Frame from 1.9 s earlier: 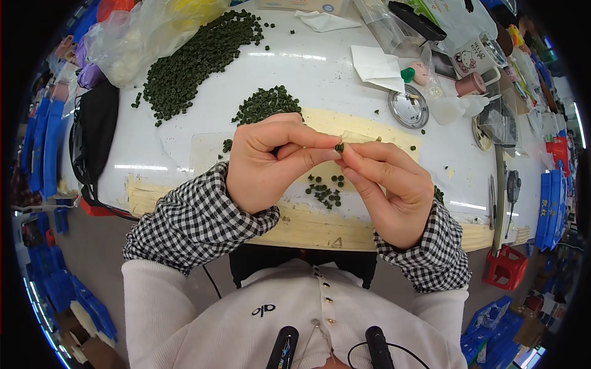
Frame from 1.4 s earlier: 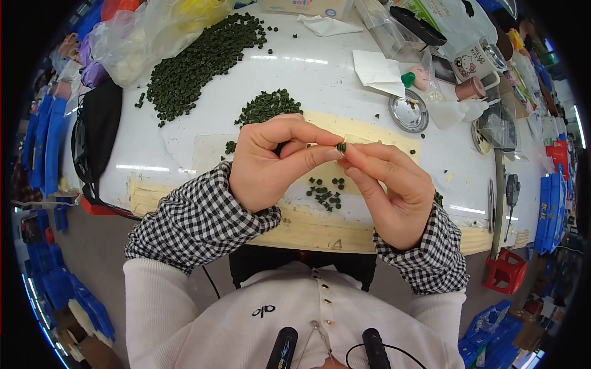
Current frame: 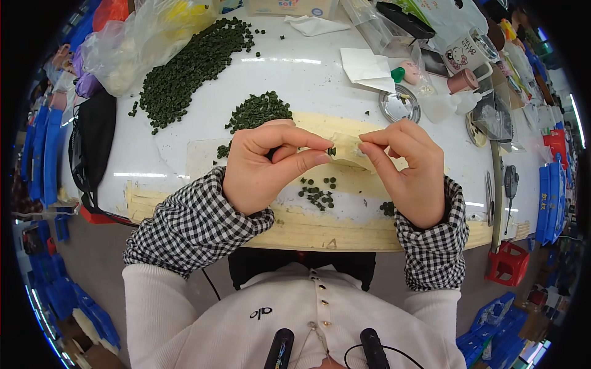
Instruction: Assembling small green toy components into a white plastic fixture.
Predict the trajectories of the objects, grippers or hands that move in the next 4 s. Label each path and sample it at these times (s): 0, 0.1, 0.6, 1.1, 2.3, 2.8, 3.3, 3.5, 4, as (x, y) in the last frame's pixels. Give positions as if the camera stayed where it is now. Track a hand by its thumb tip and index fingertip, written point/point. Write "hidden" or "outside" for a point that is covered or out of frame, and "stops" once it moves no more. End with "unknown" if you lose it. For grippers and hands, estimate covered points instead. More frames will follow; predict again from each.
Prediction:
small green toy component: (331, 151) (332, 151) (343, 177) (343, 177) (331, 150) (325, 182) hidden hidden hidden
thin metal needle applicator: hidden hidden (358, 172) (358, 171) (366, 143) stops
left hand: (320, 165)/(326, 147) (320, 166)/(326, 148) (330, 185)/(337, 171) (329, 186)/(336, 171) (320, 164)/(325, 147) (314, 187)/(319, 175) (313, 153)/(323, 153) (303, 140)/(319, 136) (293, 114)/(316, 116)
right hand: (369, 149)/(373, 141) (374, 146)/(379, 139) (384, 157)/(378, 152) (380, 158)/(374, 154) (347, 177)/(339, 150) (394, 178)/(397, 171) (401, 192)/(405, 189) (398, 187)/(401, 182) (399, 193)/(397, 183)

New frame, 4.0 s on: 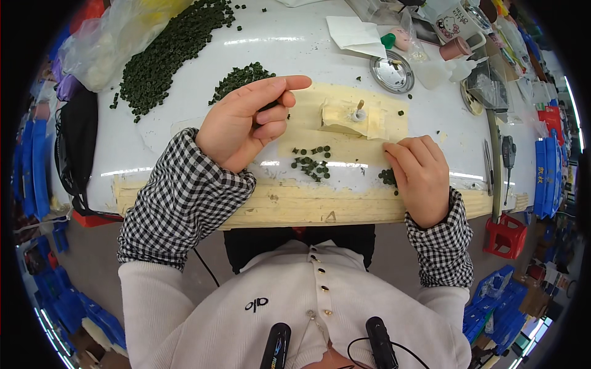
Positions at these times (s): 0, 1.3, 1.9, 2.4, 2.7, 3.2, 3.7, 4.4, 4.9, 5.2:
small green toy component: hidden (309, 104) (320, 117) (322, 123) (319, 116) (318, 110) (319, 110) (318, 112) stops
small green toy cap: hidden hidden (339, 119) (329, 120) (325, 112) (321, 110) (322, 110) (321, 111) stops
left hand: (279, 82)/(305, 83) (293, 103)/(312, 97) (308, 126)/(311, 111) (311, 139)/(312, 124) (307, 132)/(308, 117) (310, 123)/(310, 110) (301, 125)/(309, 104) (305, 127)/(310, 108) stops
right hand: (397, 161)/(395, 151) (358, 122)/(348, 105) (345, 131)/(341, 117) (343, 133)/(331, 119) (344, 137)/(327, 112) (340, 142)/(325, 113) (341, 138)/(324, 110) (340, 140)/(323, 112) stops

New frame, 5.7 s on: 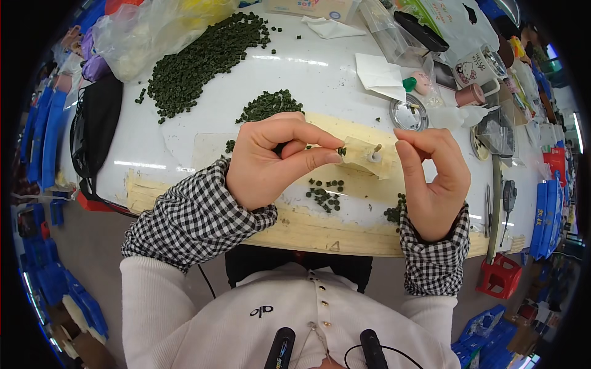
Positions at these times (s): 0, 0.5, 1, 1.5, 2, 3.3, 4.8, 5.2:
thin metal needle applicator: (377, 149) (375, 161) (373, 173) (372, 173) hidden (378, 149) stops
small green toy component: (342, 150) (341, 156) (349, 175) (349, 174) (345, 163) (341, 152) (341, 157) (331, 182)
small green toy cap: (344, 150) (344, 156) (351, 175) (351, 174) (348, 163) (344, 152) (343, 158) (334, 183)
left hand: (328, 163)/(335, 144) (329, 167)/(337, 151) (333, 183)/(343, 168) (333, 182)/(344, 168) (332, 173)/(338, 159) (327, 161)/(337, 144) (329, 167)/(334, 155) (320, 187)/(325, 179)
right hand: (396, 149)/(399, 133) (391, 150)/(396, 144) (387, 167)/(384, 159) (389, 165)/(386, 157) (386, 150)/(391, 140) (364, 180)/(347, 148) (391, 168)/(392, 143) (408, 198)/(410, 193)

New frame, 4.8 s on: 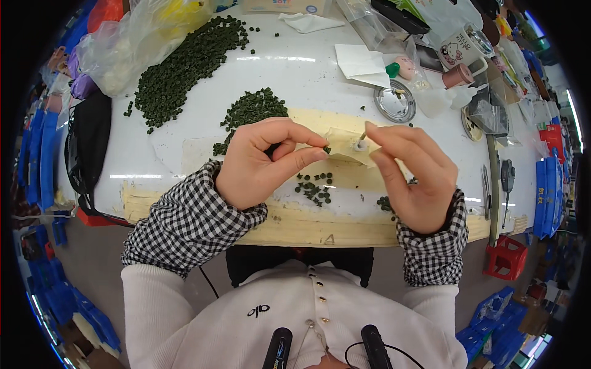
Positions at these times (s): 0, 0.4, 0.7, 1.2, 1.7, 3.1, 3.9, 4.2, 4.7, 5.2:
small green toy component: (327, 149) (321, 176) hidden hidden hidden hidden hidden hidden hidden hidden
small green toy cap: (329, 149) (324, 176) hidden hidden hidden hidden hidden hidden hidden hidden
left hand: (316, 160)/(319, 147) (310, 181)/(315, 173) (292, 123)/(305, 118) (286, 111)/(307, 123) (297, 117)/(319, 125) (307, 137)/(316, 143) (319, 147)/(315, 155) (319, 150)/(315, 155) (314, 145)/(312, 148) (314, 140)/(310, 147)
right hand: (378, 155)/(375, 129) (402, 185)/(403, 181) (397, 184)/(401, 183) (393, 182)/(385, 162) (357, 171)/(341, 153) (342, 165)/(332, 144) (338, 167)/(333, 154) (337, 165)/(335, 156) (338, 166)/(333, 149) (338, 169)/(330, 151)

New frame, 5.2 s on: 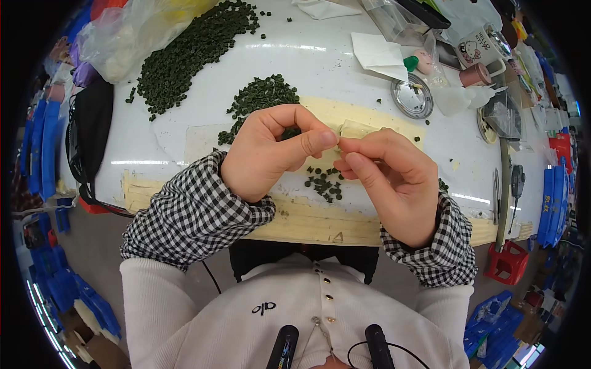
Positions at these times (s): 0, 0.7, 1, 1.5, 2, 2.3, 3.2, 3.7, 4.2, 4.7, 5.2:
thin metal needle applicator: (382, 132) (382, 132) (382, 132) (382, 132) (382, 132) (382, 132) (382, 132) (382, 132) (408, 148) (378, 164) (393, 136)
small green toy component: (343, 143) (346, 146) (339, 134) (336, 134) (336, 138) (336, 139) (339, 142) (338, 140) (346, 151) (351, 165) (349, 161)
small green toy cap: (346, 146) (349, 147) (341, 134) (339, 134) (339, 138) (339, 139) (341, 142) (341, 140) (349, 151) (354, 166) (352, 162)
left hand: (328, 133)/(323, 141) (333, 148)/(335, 144) (325, 145)/(329, 130) (320, 148)/(328, 130) (321, 150)/(331, 136) (322, 150)/(330, 134) (321, 152)/(328, 134) (319, 151)/(327, 134) (329, 162)/(337, 147) (336, 172)/(346, 159) (333, 167)/(343, 154)
right hand: (352, 165)/(344, 146) (357, 159)/(356, 140) (358, 162)/(350, 135) (353, 167)/(342, 136) (352, 171)/(338, 144) (354, 171)/(338, 144) (356, 169)/(343, 140) (385, 139)/(391, 123) (421, 145)/(428, 135) (398, 157)/(390, 148) (410, 128)/(411, 130)

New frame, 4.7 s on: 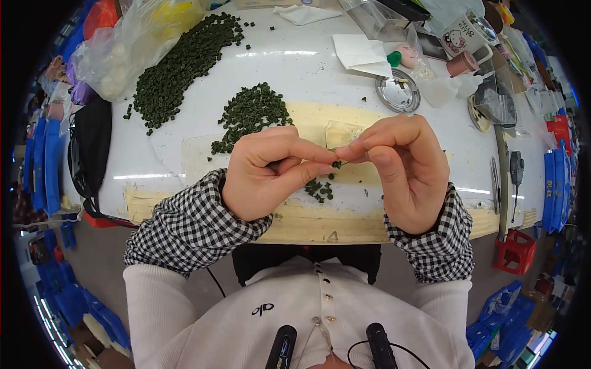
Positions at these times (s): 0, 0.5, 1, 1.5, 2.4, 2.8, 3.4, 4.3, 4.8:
thin metal needle applicator: (357, 160) (372, 131) (364, 128) stops
small green toy component: (336, 164) (334, 160) (322, 140) (318, 141) (316, 140) (315, 141) (319, 167) (320, 160) (322, 162)
small green toy cap: (339, 164) (337, 160) (325, 140) (321, 141) (318, 139) (317, 141) (321, 167) (322, 160) (324, 162)
left hand: (322, 171)/(330, 158) (319, 168)/(327, 154) (307, 155)/(311, 138) (305, 151)/(310, 136) (306, 151)/(312, 135) (300, 150)/(306, 136) (306, 168)/(311, 160) (307, 169)/(312, 157) (308, 174)/(313, 160)
right hand: (378, 151)/(370, 143) (389, 121)/(392, 123) (363, 153)/(357, 132) (343, 174)/(318, 142) (338, 176)/(317, 145) (341, 177)/(317, 143) (411, 145)/(409, 132) (413, 168)/(414, 163) (411, 168)/(413, 162)

